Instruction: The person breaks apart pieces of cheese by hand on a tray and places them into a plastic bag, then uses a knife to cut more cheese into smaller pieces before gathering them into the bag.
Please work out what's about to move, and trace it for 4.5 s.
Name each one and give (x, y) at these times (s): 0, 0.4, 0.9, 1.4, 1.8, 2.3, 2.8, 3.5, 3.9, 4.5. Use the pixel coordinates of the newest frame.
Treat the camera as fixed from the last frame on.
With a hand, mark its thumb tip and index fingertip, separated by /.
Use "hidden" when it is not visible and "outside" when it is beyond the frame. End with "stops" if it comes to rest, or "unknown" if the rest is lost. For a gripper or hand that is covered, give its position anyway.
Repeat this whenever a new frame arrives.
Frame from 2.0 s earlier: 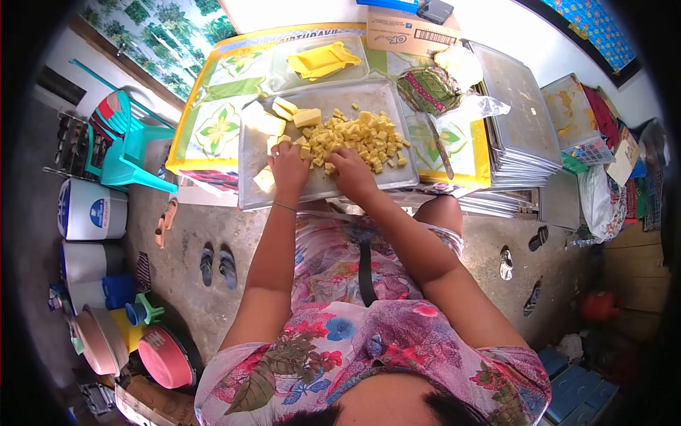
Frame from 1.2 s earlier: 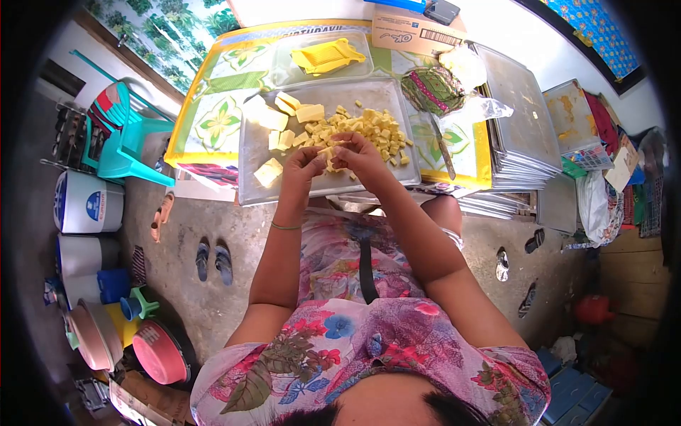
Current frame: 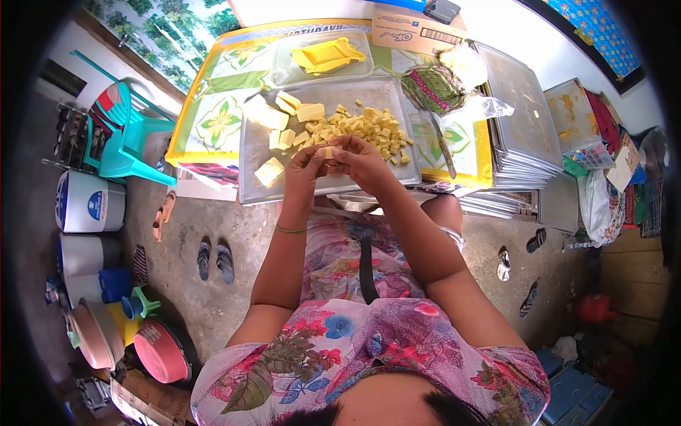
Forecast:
piece of sliced yellow cheese: hidden hidden hidden (299, 159) (301, 162) (307, 159) (327, 165) (338, 163) (322, 159) (333, 161)
left hand: (319, 152)/(326, 147) (320, 154)/(325, 151) (320, 158)/(325, 150) (299, 162)/(296, 150) (300, 168)/(295, 150) (306, 159)/(306, 156) (322, 167)/(324, 160) (327, 166)/(331, 154) (308, 161)/(312, 151) (323, 162)/(329, 155)
right hand: (339, 146)/(332, 143) (332, 153)/(331, 145) (338, 150)/(333, 145) (342, 131)/(344, 127) (341, 130)/(337, 120) (315, 162)/(314, 150) (337, 163)/(333, 153) (342, 167)/(344, 157) (328, 156)/(327, 150) (342, 159)/(339, 151)

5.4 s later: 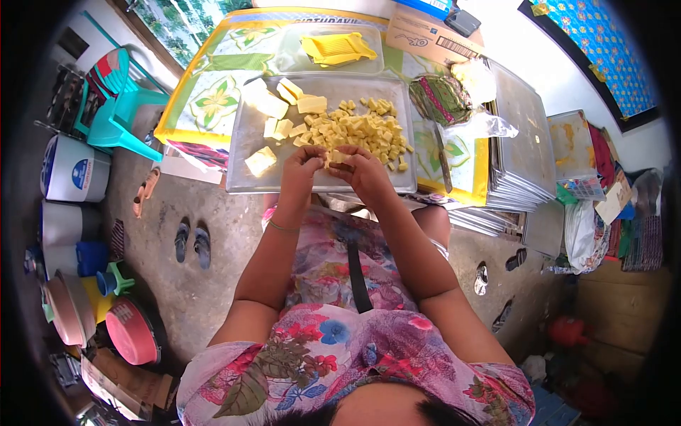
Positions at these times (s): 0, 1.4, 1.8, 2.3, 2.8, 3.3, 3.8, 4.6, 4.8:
left hand: (321, 159)/(323, 151) (316, 143)/(312, 136) (315, 140)/(319, 135) (311, 128)/(316, 130) (316, 135)/(322, 131) (322, 142)/(324, 132) (304, 148)/(301, 135) (311, 150)/(309, 142) (310, 149)/(310, 139)
right hand: (347, 157)/(339, 148) (342, 149)/(341, 140) (331, 142)/(331, 134) (333, 132)/(329, 128) (334, 134)/(332, 128) (336, 136)/(333, 129) (339, 114)/(336, 101) (318, 150)/(318, 138) (318, 147)/(317, 137)

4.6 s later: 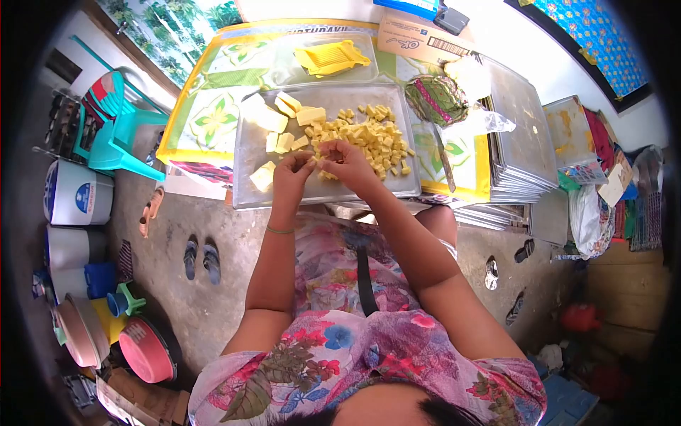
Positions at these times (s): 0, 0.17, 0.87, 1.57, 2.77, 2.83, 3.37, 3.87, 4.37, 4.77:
piece of sliced yellow cheese: hidden hidden hidden (303, 161) (322, 160) (323, 159) (323, 160) stops
right hand: (321, 162)/(320, 149) (322, 159)/(319, 149) (329, 159)/(324, 153) (336, 152)/(332, 144) (335, 154)/(334, 146) (336, 152)/(335, 146) (332, 157)/(333, 148) (335, 154)/(330, 150) (327, 163)/(327, 154) (327, 164)/(324, 157)

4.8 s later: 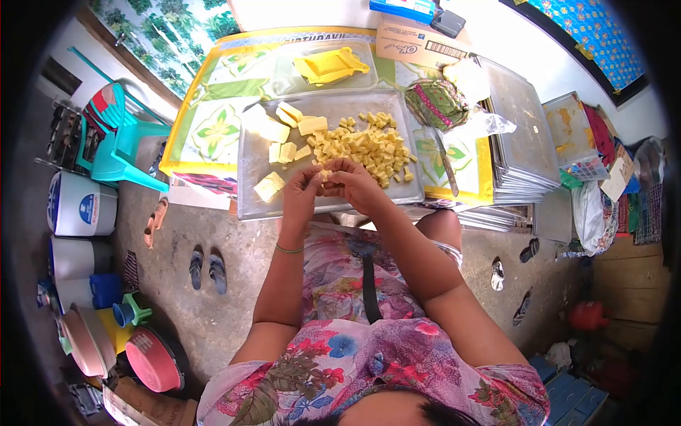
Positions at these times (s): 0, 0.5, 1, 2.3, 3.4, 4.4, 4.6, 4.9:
piece of sliced yellow cheese: (287, 152) (287, 152) (288, 147) (315, 150) (313, 170) stops
left hand: (319, 176)/(320, 168) (312, 170)/(312, 165) (299, 164)/(298, 154) (315, 158)/(311, 148) (318, 178)/(316, 163) stops
right hand: (331, 174)/(327, 167) (319, 172)/(320, 160) (317, 157)/(313, 153) (325, 158)/(326, 143) (326, 173)/(323, 155) (324, 177)/(320, 165) stops

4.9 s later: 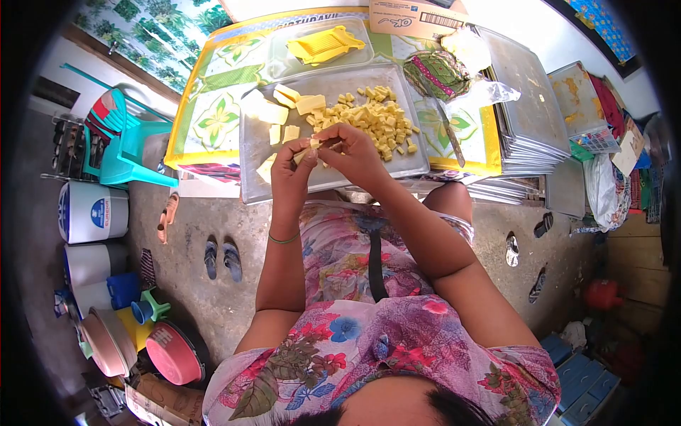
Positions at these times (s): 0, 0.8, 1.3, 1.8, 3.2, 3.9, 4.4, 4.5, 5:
piece of sliced yellow cheese: hidden hidden hidden (314, 129) (327, 130) stops
left hand: (313, 153)/(310, 143) (313, 152)/(309, 145) (316, 134)/(313, 130) (322, 131)/(314, 126) (318, 137)/(320, 126) (321, 137)/(323, 128) (323, 138)/(325, 127) (323, 139)/(325, 127) (322, 138)/(320, 130)
right hand: (319, 152)/(319, 139) (320, 152)/(324, 138) (325, 133)/(327, 130) (330, 125)/(329, 121) (331, 132)/(330, 122) stops

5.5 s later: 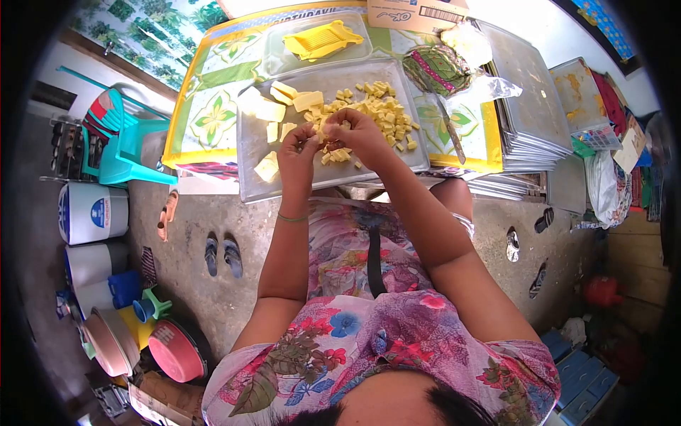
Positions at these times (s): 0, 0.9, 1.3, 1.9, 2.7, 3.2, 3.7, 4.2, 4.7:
round green and pink woven pot holder: (436, 69) (436, 69) (436, 69) (436, 69) (433, 70) (434, 64) (469, 44) (399, 144) (425, 141)
kitchen knife: (452, 130) (452, 130) (452, 130) (452, 130) (452, 130) (447, 113) (444, 86) stops
left hand: (314, 137)/(312, 125) (299, 125)/(296, 119) (310, 134)/(302, 121) (367, 166)/(350, 141) (341, 180)/(324, 155) (315, 182)/(297, 160) (312, 150)/(303, 130) (380, 140)/(399, 120) (410, 172)/(447, 166)
right hand: (328, 127)/(330, 122) (329, 113)/(322, 107) (356, 105)/(342, 105) (440, 141)/(450, 124) (452, 86)/(452, 67) (447, 72)/(447, 70) (485, 29)/(482, 35) (387, 191)/(383, 167) (439, 140)/(429, 136)

